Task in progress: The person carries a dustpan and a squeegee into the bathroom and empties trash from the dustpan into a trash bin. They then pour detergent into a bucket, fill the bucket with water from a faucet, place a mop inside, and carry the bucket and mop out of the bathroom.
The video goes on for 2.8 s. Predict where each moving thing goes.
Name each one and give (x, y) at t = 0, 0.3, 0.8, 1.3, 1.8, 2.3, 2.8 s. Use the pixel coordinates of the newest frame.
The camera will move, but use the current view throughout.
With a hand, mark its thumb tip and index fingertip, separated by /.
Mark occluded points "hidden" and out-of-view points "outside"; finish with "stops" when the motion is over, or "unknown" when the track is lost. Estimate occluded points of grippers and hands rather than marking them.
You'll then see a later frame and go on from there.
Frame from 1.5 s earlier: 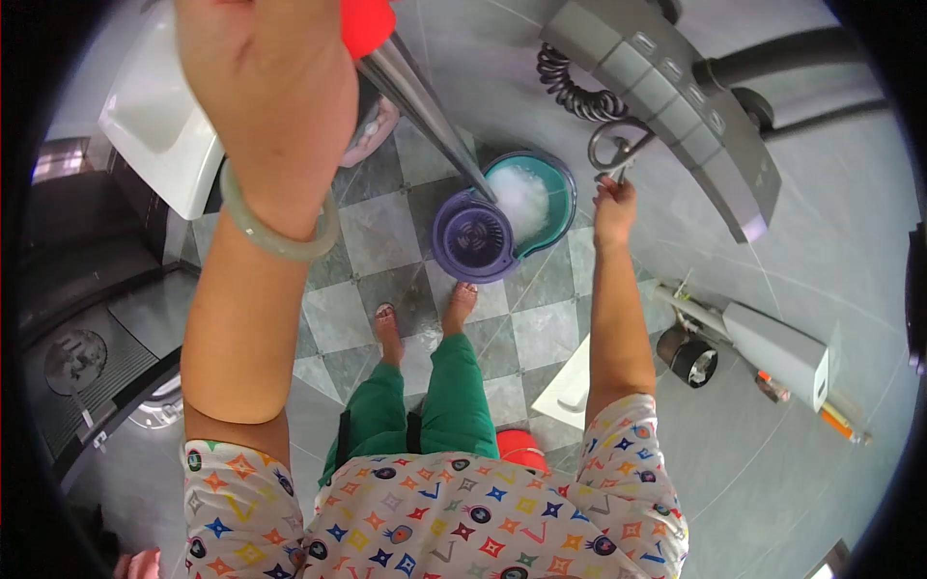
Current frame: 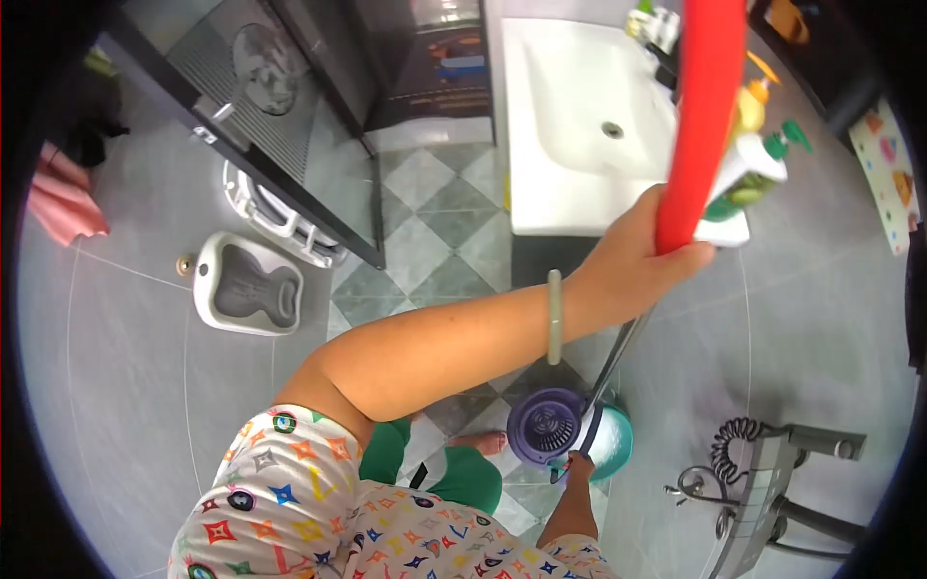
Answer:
mop with red grip and metal pole: (655, 282) (340, 141) (194, 29) outside outside outside outside
teal and purple spin mop bucket: (571, 433) (442, 358) (213, 110) (281, 8) outside outside outside
left hand: (707, 254)/(697, 225) (348, 87)/(365, 72) (199, 9)/(207, 5) outside outside outside outside
right hand: (571, 453)/(571, 456) (513, 418)/(514, 420) (333, 230)/(335, 235) (319, 69)/(322, 72) (345, 11)/(349, 13) outside outside

